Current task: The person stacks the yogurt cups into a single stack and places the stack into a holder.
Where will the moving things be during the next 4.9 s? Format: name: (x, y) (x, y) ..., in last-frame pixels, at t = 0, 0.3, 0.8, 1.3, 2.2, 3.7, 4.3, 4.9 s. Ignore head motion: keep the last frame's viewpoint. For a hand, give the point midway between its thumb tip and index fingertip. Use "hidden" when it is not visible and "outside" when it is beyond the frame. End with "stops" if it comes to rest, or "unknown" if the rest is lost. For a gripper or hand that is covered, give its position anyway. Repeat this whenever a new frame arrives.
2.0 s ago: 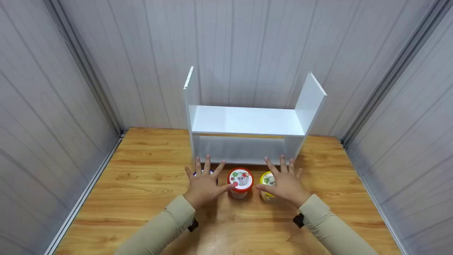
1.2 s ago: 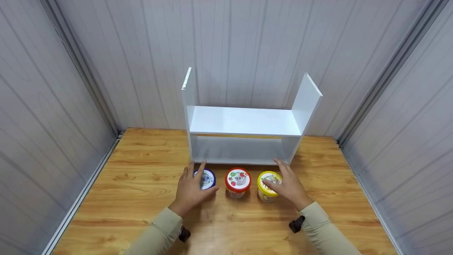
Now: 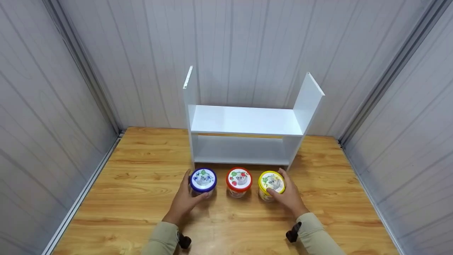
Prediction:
yogurt cup with yellow lid: (271, 185) (271, 184) (271, 185) (271, 185) (272, 175) (262, 162) (253, 159) (240, 159)
right hand: (271, 177) (272, 178) (272, 180) (272, 180) (273, 170) (262, 156) (253, 153) (240, 152)

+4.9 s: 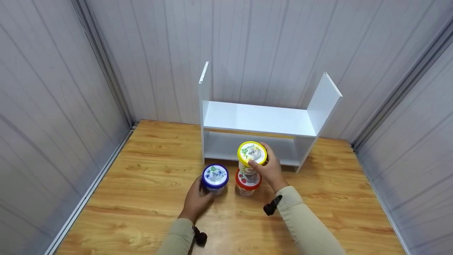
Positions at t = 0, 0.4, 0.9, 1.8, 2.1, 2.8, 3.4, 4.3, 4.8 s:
yogurt cup with yellow lid: (251, 157) (244, 157) (239, 158) (233, 159) (229, 160) (224, 162) (218, 165) stops
left hand: (209, 181) (208, 181) (208, 181) (201, 174) stops
right hand: (252, 150) (245, 150) (239, 151) (233, 152) (230, 153) (224, 155) (217, 158) stops

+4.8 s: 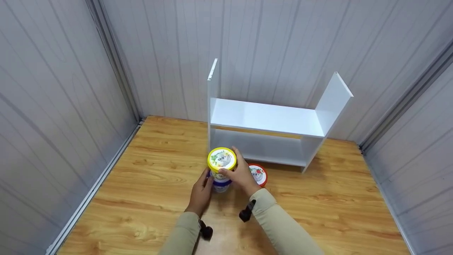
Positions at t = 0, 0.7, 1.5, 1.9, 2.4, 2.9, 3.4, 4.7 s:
yogurt cup with blue lid: (222, 185) (222, 184) (222, 184) (222, 184) (222, 184) (222, 184) (222, 184) (231, 184)
yogurt cup with yellow lid: (222, 164) (222, 164) (222, 164) (222, 164) (222, 164) (222, 164) (222, 164) (232, 164)
yogurt cup with red lid: (258, 176) (258, 176) (256, 175) (256, 175) (256, 175) (257, 168) (257, 162) (264, 147)
right hand: (224, 155) (252, 155) (256, 171) (253, 175) (254, 173) (255, 165) (255, 156) (260, 139)

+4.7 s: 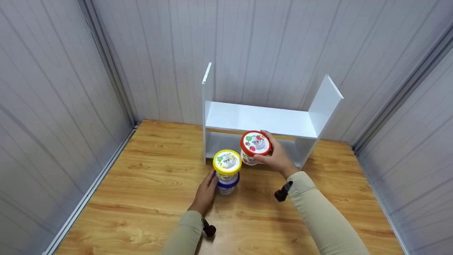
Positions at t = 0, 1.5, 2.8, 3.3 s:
yogurt cup with red lid: (255, 147) (236, 148) (232, 150) (232, 150)
left hand: (214, 169) (214, 170) (221, 173) (224, 171)
right hand: (255, 141) (237, 141) (271, 139) (309, 135)

